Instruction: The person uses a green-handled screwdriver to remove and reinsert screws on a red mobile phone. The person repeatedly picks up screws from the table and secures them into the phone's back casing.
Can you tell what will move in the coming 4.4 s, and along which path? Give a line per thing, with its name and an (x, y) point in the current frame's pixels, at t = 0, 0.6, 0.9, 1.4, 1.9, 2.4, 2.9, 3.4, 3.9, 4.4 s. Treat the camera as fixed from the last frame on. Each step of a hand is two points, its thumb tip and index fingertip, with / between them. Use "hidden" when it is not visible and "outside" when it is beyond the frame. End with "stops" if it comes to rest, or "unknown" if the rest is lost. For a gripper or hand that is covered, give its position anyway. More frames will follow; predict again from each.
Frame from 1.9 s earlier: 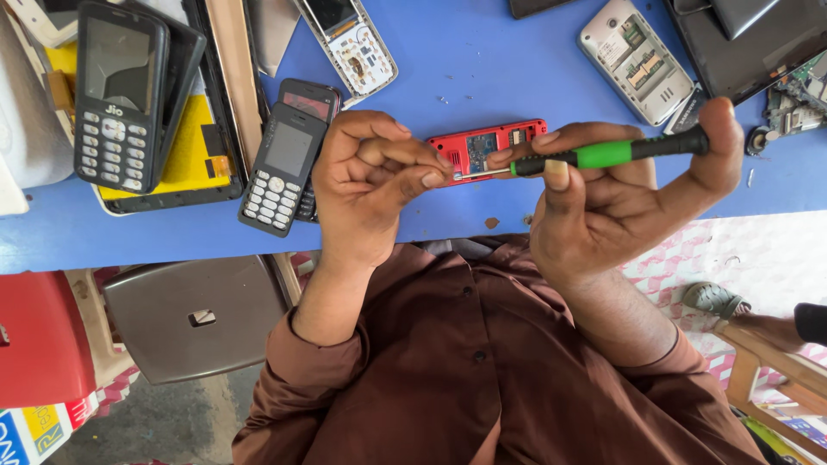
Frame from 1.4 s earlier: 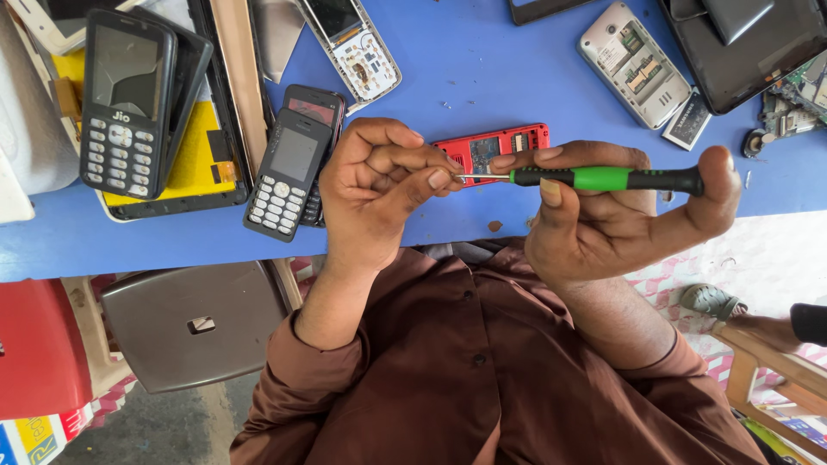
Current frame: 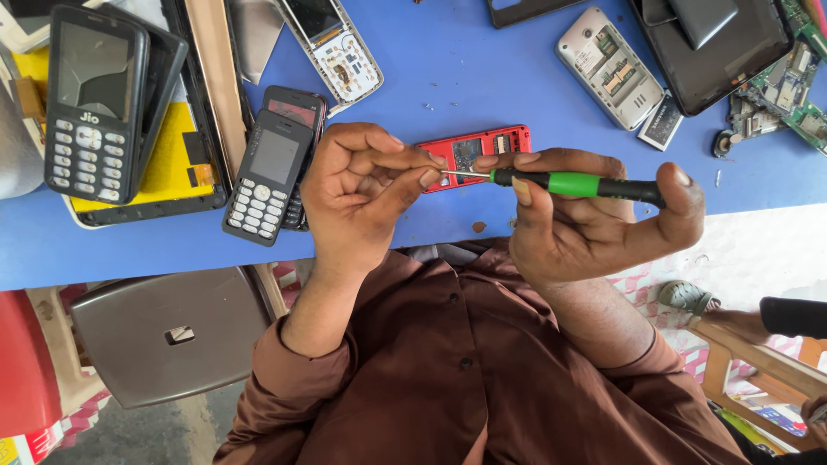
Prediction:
green and black screwdriver: (563, 183) (543, 192) (518, 169) (466, 144) (450, 144) (441, 146) (419, 158) (440, 139) (433, 150) (424, 162)
left hand: (425, 171)/(390, 143) (428, 171)/(399, 142) (411, 181)/(406, 142) (404, 179)/(391, 129) (398, 176)/(385, 131) (396, 173)/(384, 126) (395, 170)/(380, 115) (406, 181)/(379, 120) (426, 189)/(376, 115) (444, 200)/(381, 98)
right hand: (529, 182)/(647, 162) (503, 177)/(632, 182) (486, 167)/(591, 142) (443, 142)/(497, 92) (428, 139)/(482, 105) (420, 143)/(460, 106) (421, 145)/(417, 141) (426, 148)/(448, 109) (424, 151)/(417, 130) (433, 142)/(422, 133)

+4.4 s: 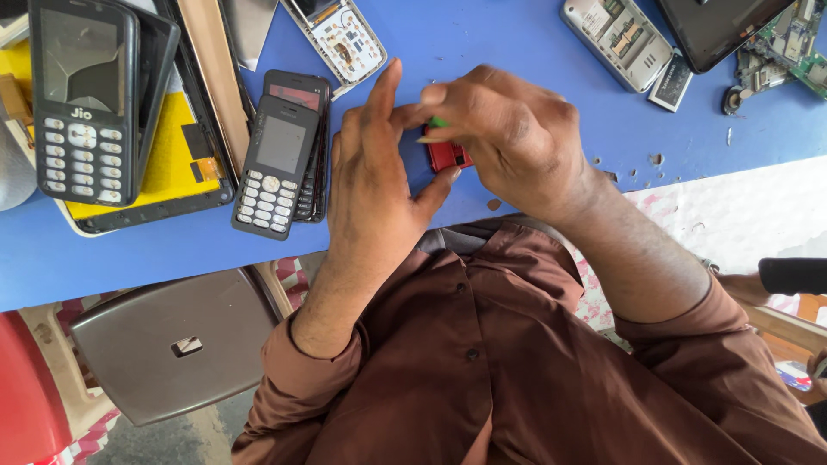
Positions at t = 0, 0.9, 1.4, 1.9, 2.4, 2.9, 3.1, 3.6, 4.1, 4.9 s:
green and black screwdriver: (439, 121) (432, 124) (454, 107) (443, 115) (463, 110) (486, 107) (629, 59) (572, 142) (547, 128) (546, 144)
red mobile phone: (473, 139) (474, 136) (478, 132) (477, 131) (477, 132) (479, 130) (481, 130) (475, 143) (464, 104) (477, 109)
left hand: (455, 172)/(388, 63) (453, 174)/(378, 61) (450, 181)/(371, 59) (447, 178)/(376, 61) (452, 176)/(378, 61) (451, 180)/(382, 61) (452, 176)/(391, 65) (475, 187)/(406, 86) (500, 143)/(449, 57) (482, 148)/(440, 66)
right hand: (445, 105)/(441, 84) (430, 134)/(434, 110) (425, 127)/(469, 62) (436, 131)/(454, 97) (426, 131)/(478, 68) (459, 123)/(526, 61) (585, 59)/outside (507, 196)/(540, 85) (500, 150)/(510, 103) (496, 156)/(507, 112)

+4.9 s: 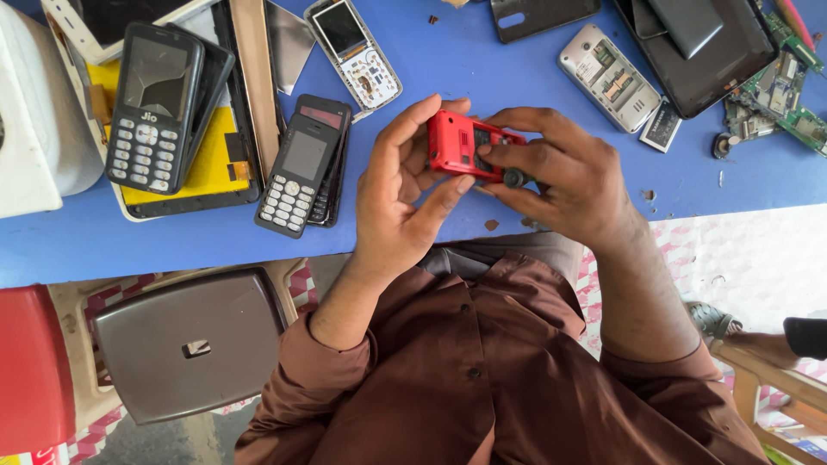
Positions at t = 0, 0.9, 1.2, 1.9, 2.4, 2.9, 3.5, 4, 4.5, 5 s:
green and black screwdriver: (527, 178) (583, 182) (563, 189) (600, 175) (571, 161) (541, 169) (602, 166) (611, 159) (588, 162) (558, 179)
red mobile phone: (476, 147) (496, 149) (507, 146) (535, 132) (497, 166) (492, 180) (551, 144) (562, 128) (537, 142) (510, 161)
left hand: (468, 179)/(432, 110) (457, 169)/(448, 134) (458, 190)/(451, 141) (409, 161)/(405, 156) (452, 209)/(444, 143) (449, 213)/(444, 161) (453, 214)/(441, 169) (461, 176)/(451, 151) (441, 132)/(431, 124) (428, 118)/(432, 95)
right hand: (484, 188)/(491, 149) (501, 183)/(554, 129) (535, 138)/(540, 141) (557, 130)/(582, 121) (523, 156)/(529, 136) (524, 179)/(512, 140) (539, 167)/(573, 123) (548, 154)/(586, 117) (522, 167)/(562, 122) (507, 185)/(530, 139)

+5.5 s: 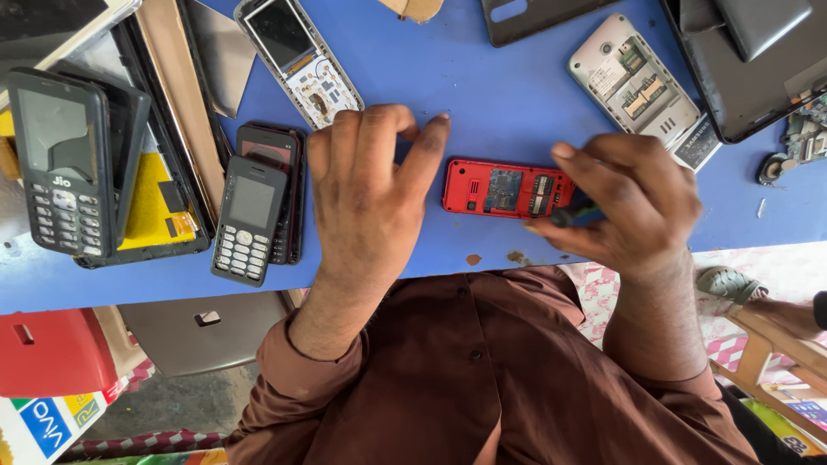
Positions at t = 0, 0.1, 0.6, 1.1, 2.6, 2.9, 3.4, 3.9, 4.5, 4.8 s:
green and black screwdriver: (584, 213) (606, 220) (631, 228) (661, 233) (597, 264) (590, 278) (614, 278) (606, 267) (608, 269) (606, 274)
left hand: (421, 146)/(435, 123) (428, 149)/(437, 130) (417, 143)/(423, 145) (431, 205)/(409, 188) (440, 207)/(398, 192) (439, 208)/(395, 197) (437, 211)/(392, 200) (440, 212)/(390, 206) (438, 212)/(389, 210) (436, 213)/(387, 215)
right hand: (513, 214)/(563, 146) (529, 209)/(588, 147) (599, 206)/(616, 162) (712, 271)/(747, 167) (631, 286)/(675, 258) (587, 282)/(631, 271) (635, 290)/(649, 256) (642, 293)/(617, 249) (643, 283)/(651, 259) (624, 270)/(634, 239)

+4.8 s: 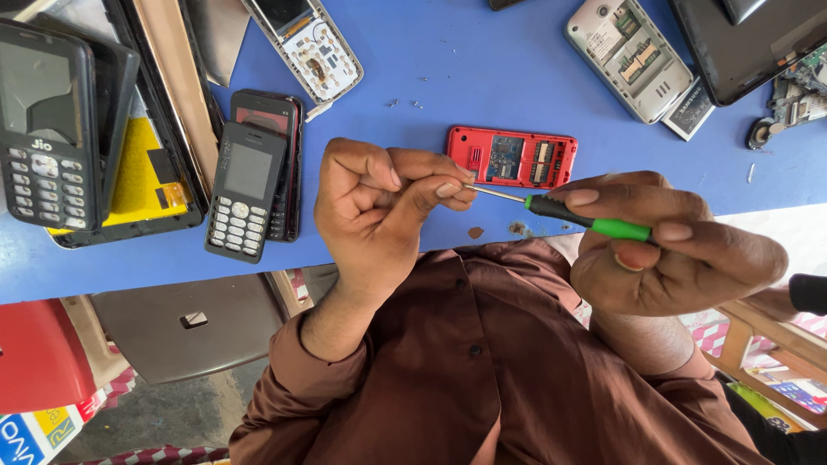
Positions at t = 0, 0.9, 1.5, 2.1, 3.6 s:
green and black screwdriver: (607, 226) (609, 222) (613, 232) (602, 253) (548, 158)
tiny silver screw: (467, 186) (471, 184) (469, 197) (476, 202) hidden
left hand: (437, 173)/(388, 172) (443, 180)/(409, 173) (435, 186)/(399, 179) (447, 194)/(414, 195) (465, 176)/(464, 114)
right hand: (625, 220)/(634, 188) (642, 223)/(657, 196) (640, 244)/(675, 205) (595, 268)/(646, 239) (547, 161)/(602, 150)

